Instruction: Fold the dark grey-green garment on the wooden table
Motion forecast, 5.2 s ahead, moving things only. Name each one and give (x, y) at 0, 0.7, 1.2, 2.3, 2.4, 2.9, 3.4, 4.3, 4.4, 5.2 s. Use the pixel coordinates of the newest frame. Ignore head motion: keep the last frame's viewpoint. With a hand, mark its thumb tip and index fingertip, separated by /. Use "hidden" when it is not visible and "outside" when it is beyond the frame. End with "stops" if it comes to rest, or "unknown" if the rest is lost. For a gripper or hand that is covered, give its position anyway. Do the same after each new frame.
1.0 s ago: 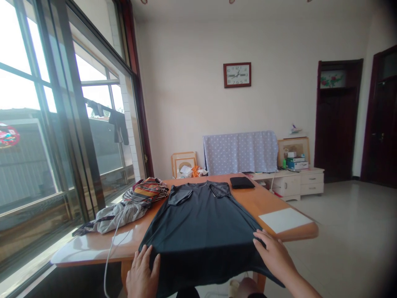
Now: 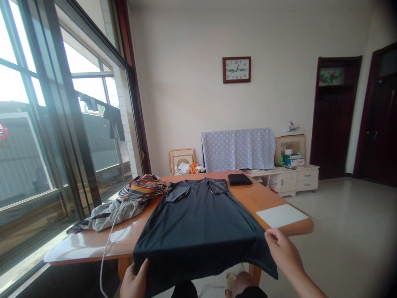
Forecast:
dark grey-green T-shirt: (200, 225) (199, 225) (200, 227) (199, 205) (200, 204) (200, 204) (200, 210) (199, 203) (198, 206) (202, 208)
left hand: (147, 258)/(144, 262) (151, 268)/(151, 272) (149, 266)/(147, 271) (173, 192)/(171, 191) (173, 190)/(172, 190) (176, 185)/(175, 179) unknown
right hand: (268, 234)/(267, 235) (267, 241)/(270, 240) (268, 242)/(269, 244) (224, 188)/(224, 190) (223, 187)/(223, 188) (215, 181)/(214, 178) (213, 183)/(214, 178) (228, 197)/(225, 196) (232, 198)/(230, 199) (226, 186)/(223, 184)

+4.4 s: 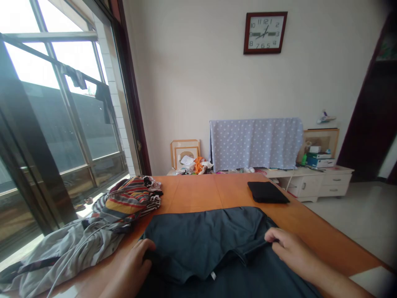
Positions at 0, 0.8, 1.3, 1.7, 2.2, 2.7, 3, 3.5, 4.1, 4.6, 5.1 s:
dark grey-green T-shirt: (212, 258) (215, 248) (212, 248) (209, 253) (207, 253) (206, 224) (206, 223) (208, 225) (207, 227) (206, 231) (206, 246)
left hand: (145, 262)/(153, 252) (163, 219)/(170, 208) (160, 219)/(160, 217) (154, 230)/(142, 236) (156, 238)/(153, 240) (166, 205)/(165, 207) (165, 199)/(162, 202) (172, 196)/(171, 194) (179, 201)/(172, 195) (190, 216)/(184, 208) (176, 240)/(172, 228)
right hand: (276, 247)/(271, 246) (253, 208)/(247, 202) (254, 209)/(255, 210) (260, 214)/(265, 218) (262, 239)/(249, 219) (245, 205)/(237, 194) (240, 199)/(240, 195) (236, 188)/(235, 185) (228, 195)/(233, 190) (226, 212)/(229, 203) (237, 241)/(236, 227)

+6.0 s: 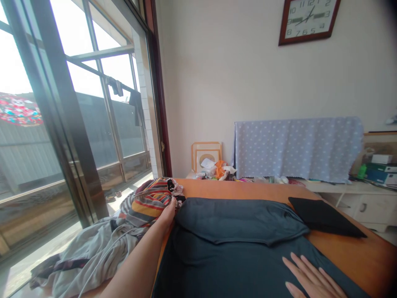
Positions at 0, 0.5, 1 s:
dark grey-green T-shirt: (239, 255) (237, 247) (240, 256)
left hand: (176, 196)/(181, 201) (179, 187)/(182, 195) (185, 199)/(187, 204)

